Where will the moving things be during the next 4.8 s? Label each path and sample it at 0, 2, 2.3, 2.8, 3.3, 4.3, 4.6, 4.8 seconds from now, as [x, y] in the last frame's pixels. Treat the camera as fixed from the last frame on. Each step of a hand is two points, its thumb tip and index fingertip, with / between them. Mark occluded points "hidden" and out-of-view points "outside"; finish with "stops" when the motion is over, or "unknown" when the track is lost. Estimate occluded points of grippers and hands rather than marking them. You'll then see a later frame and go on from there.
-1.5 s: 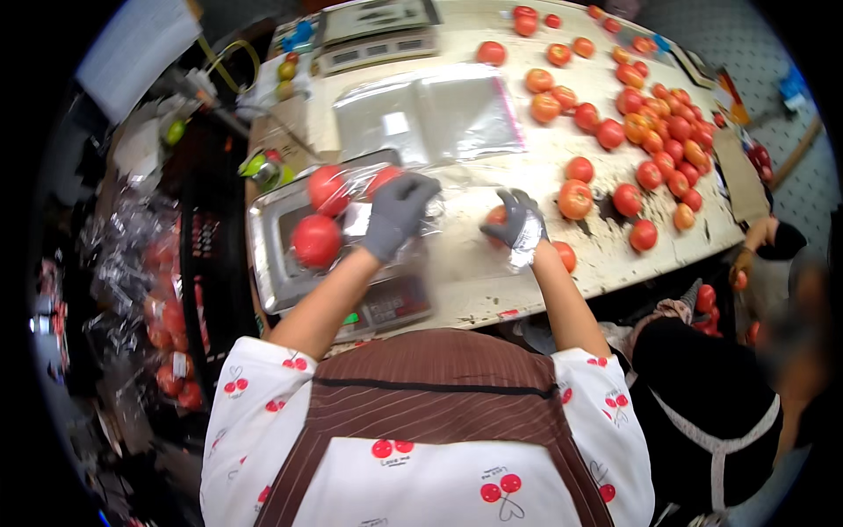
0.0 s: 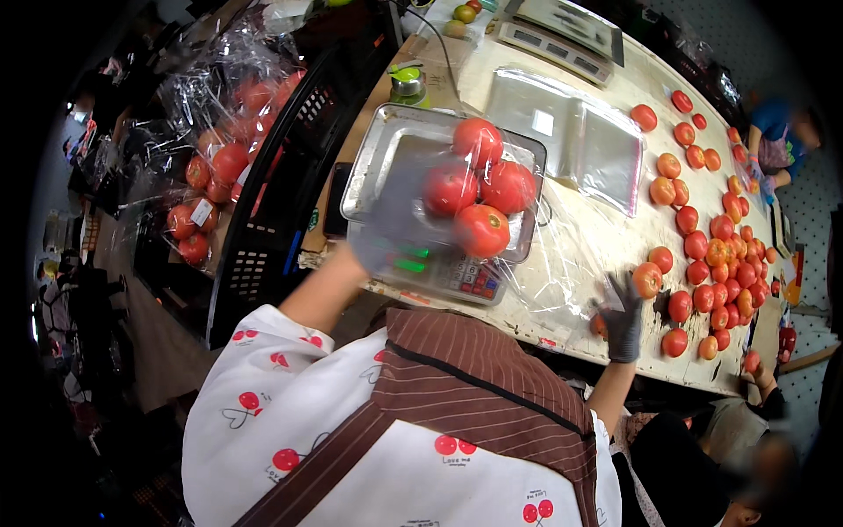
clear labelled bag of tomatoes: hidden hidden hidden hidden [156, 205] [155, 186] [379, 183] [435, 159]
left hand: [466, 239]/[464, 169] [228, 70]/[230, 58] [361, 90]/[357, 83] [125, 186]/[101, 188] [129, 194]/[128, 193] unknown
right hand: [637, 293]/[625, 273] [444, 256]/[442, 256] [505, 262]/[499, 261] [502, 225]/[494, 225] [456, 238]/[451, 234] [272, 195]/[298, 126] [413, 148]/[386, 148] [485, 162]/[439, 160]

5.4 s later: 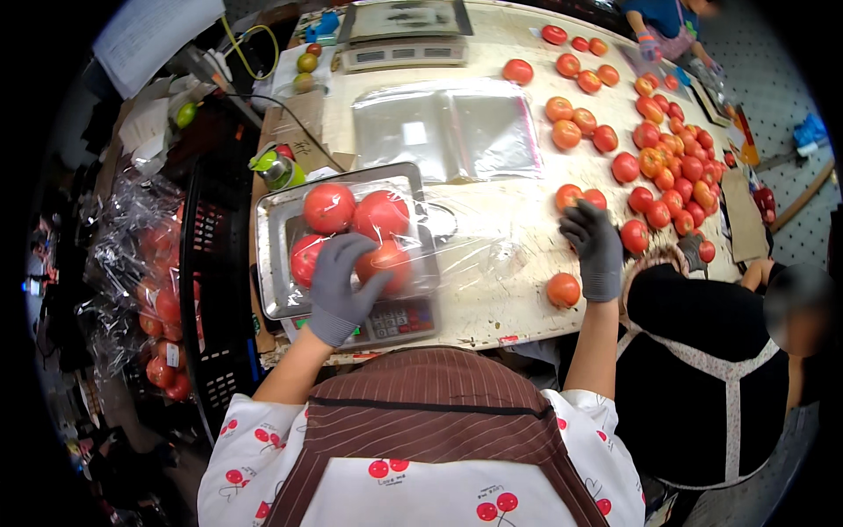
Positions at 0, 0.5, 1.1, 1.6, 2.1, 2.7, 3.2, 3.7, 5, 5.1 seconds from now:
clear labelled bag of tomatoes: [358, 240] [354, 243] [355, 245] [348, 239] [358, 243] [356, 223] [345, 240] stops
large pinkish-red tomato: [382, 216] [382, 216] [376, 226] [453, 221] [530, 200] stops
orange-red tomato: [566, 134] [566, 134] [566, 134] [566, 134] [567, 131] [581, 202] [454, 242] [471, 240] [378, 241] [378, 241]
left hand: [389, 278]/[378, 248] [384, 295]/[374, 256] [377, 289]/[365, 258] [369, 263]/[354, 245] [365, 270]/[351, 248] [473, 295]/[448, 224] [478, 275]/[475, 238] [473, 241]/[450, 205] [315, 208]/[304, 195] [319, 207]/[306, 194]
right hand: [593, 210]/[572, 201] [503, 226]/[480, 228] [385, 241]/[371, 209] [452, 246]/[458, 190] [549, 149]/[563, 137] [591, 211]/[565, 179] [477, 252]/[450, 227] [487, 248]/[473, 229] [348, 227]/[349, 186] [345, 227]/[347, 185]

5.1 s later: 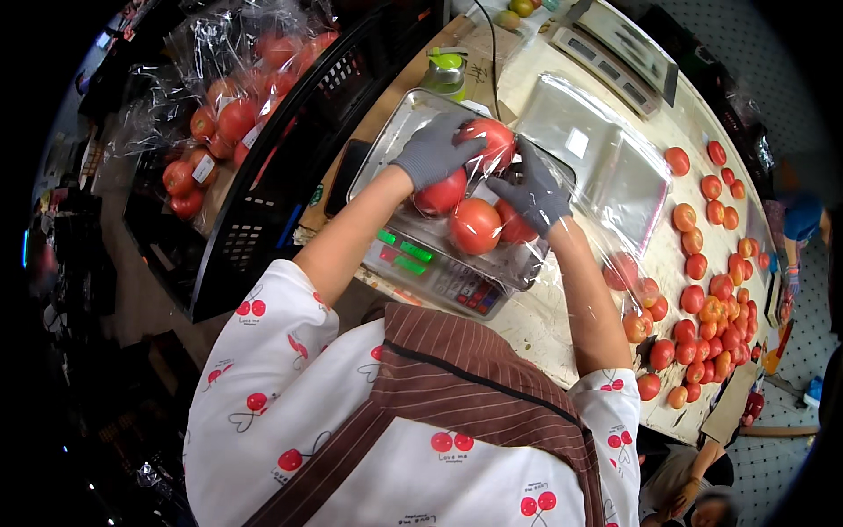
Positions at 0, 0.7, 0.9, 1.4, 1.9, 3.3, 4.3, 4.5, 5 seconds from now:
clear labelled bag of tomatoes: [477, 191] [475, 197] [478, 200] [482, 201] [474, 193] [468, 192] [486, 214] [480, 209] [481, 190]
large deep red tomato: [440, 188] [439, 186] [442, 185] [443, 186] [455, 175] [529, 190] [527, 209] [522, 207] [567, 229]
left hand: [481, 144]/[470, 121] [442, 161]/[452, 145] [443, 221]/[454, 155] [448, 215]/[451, 155] [435, 151]/[440, 131] [415, 102]/[419, 108] [507, 169]/[503, 166] [495, 145]/[493, 147] [423, 95]/[433, 104]
right hand: [490, 180]/[512, 144] [487, 173]/[510, 150] [491, 175]/[507, 152] [508, 164]/[517, 152] [462, 206]/[471, 138] [509, 207]/[538, 173] [495, 247]/[553, 189] [503, 244]/[549, 190] [527, 243]/[586, 217]

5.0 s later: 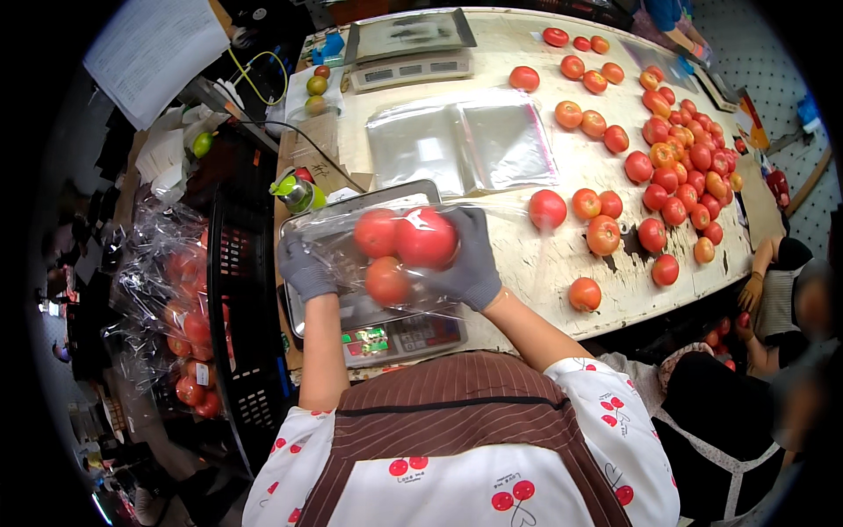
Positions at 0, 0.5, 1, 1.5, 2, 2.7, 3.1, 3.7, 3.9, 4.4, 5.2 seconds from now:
large deep red tomato: [427, 238] [530, 273] [540, 286] [541, 287] [535, 286] [531, 289] [548, 316] [528, 452] [535, 461] [560, 476] [678, 514]
left hand: [284, 228]/[297, 227] [388, 233]/[374, 200] [541, 291]/[534, 246] [536, 284]/[532, 247] [539, 280]/[530, 246] [531, 283]/[526, 249] [538, 318]/[540, 289] [512, 405]/[517, 393] [472, 362]/[475, 355] [493, 375]/[491, 367] [479, 360]/[475, 356]
right hand: [420, 270]/[442, 212] [514, 306]/[547, 240] [518, 309]/[565, 266] [519, 313]/[564, 267] [516, 310]/[562, 267] [510, 312]/[556, 269] [527, 335]/[560, 302] [544, 460]/[542, 450] [548, 472]/[544, 461] [566, 487]/[566, 477] [654, 506]/[652, 499]

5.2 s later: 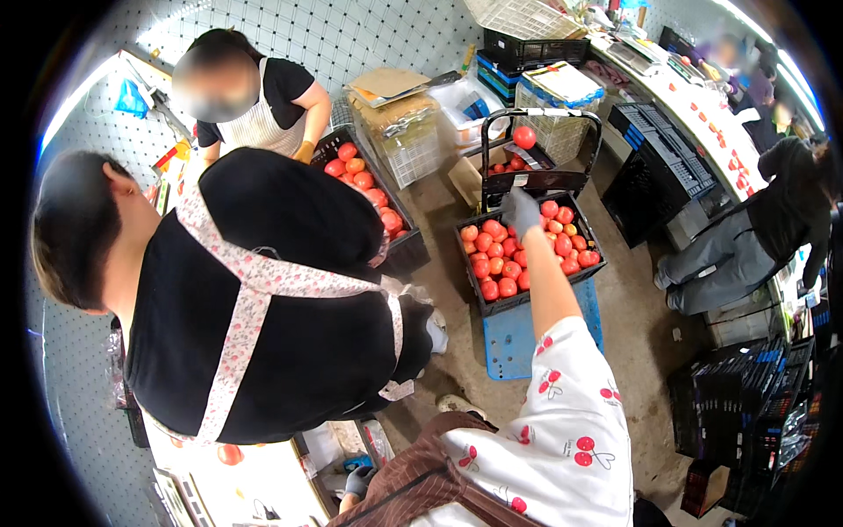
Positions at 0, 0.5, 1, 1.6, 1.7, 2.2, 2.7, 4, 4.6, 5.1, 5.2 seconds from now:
red tomato: hidden hidden hidden [198, 429] [198, 429] [196, 417] [207, 406] stops
red tomato: [182, 373] [182, 373] [182, 373] [182, 373] [182, 373] [182, 373] [182, 373] [230, 493] [241, 516] outside outside
left hand: [368, 465]/[371, 465] [367, 463]/[364, 467] outside/[297, 520] outside outside outside outside [254, 517]/[233, 518] outside [273, 521]/outside [266, 513]/[242, 523]
right hand: [517, 190]/[511, 196] [423, 408]/[428, 409] [281, 471]/[283, 468] [213, 424]/[212, 413] [207, 418]/[202, 403] [191, 417]/[199, 414] [206, 411]/[202, 394] [230, 500]/[227, 495] outside [231, 491]/[235, 484] [230, 498]/[238, 497]

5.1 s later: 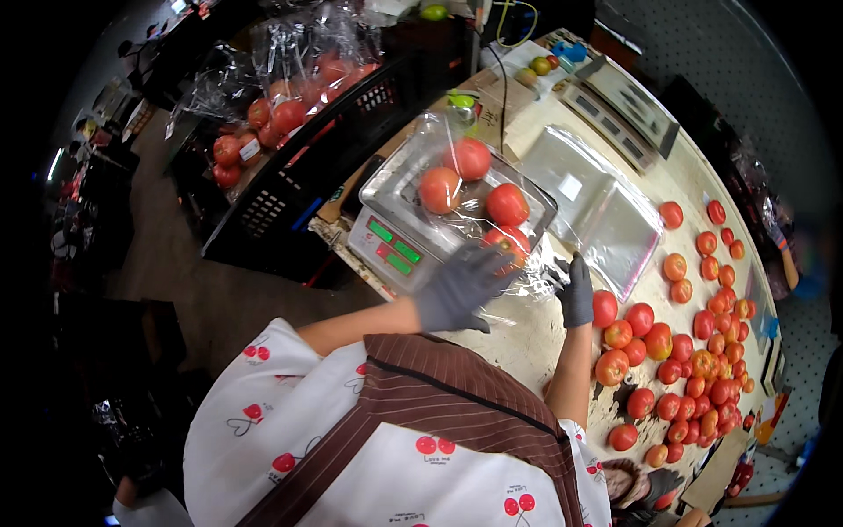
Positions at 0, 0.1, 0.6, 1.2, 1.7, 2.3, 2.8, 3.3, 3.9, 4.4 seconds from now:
clear labelled bag of tomatoes: [474, 200] [479, 198] [436, 173] [262, 131] [212, 160] hidden hidden hidden hidden hidden
empty clear plastic bag: hidden hidden hidden hidden hidden [616, 236] [616, 236] [611, 227] [630, 314] [610, 294]
left hand: [488, 313]/[510, 260] [504, 302]/[529, 265] [448, 115]/[447, 113] [212, 68]/[206, 50] [197, 126]/[199, 118] [286, 23]/[282, 17] [583, 244]/[592, 230] [593, 250]/[590, 239] [606, 294]/[612, 300] [586, 300]/[588, 299]
right hand: [571, 258]/[571, 253] [567, 243]/[558, 246] [561, 112]/[542, 128] [367, 24]/[345, 50] [480, 206]/[470, 214] [532, 268]/[521, 272] [555, 301]/[547, 300] [555, 331]/[545, 330] [627, 346]/[622, 334] [592, 319]/[585, 305]

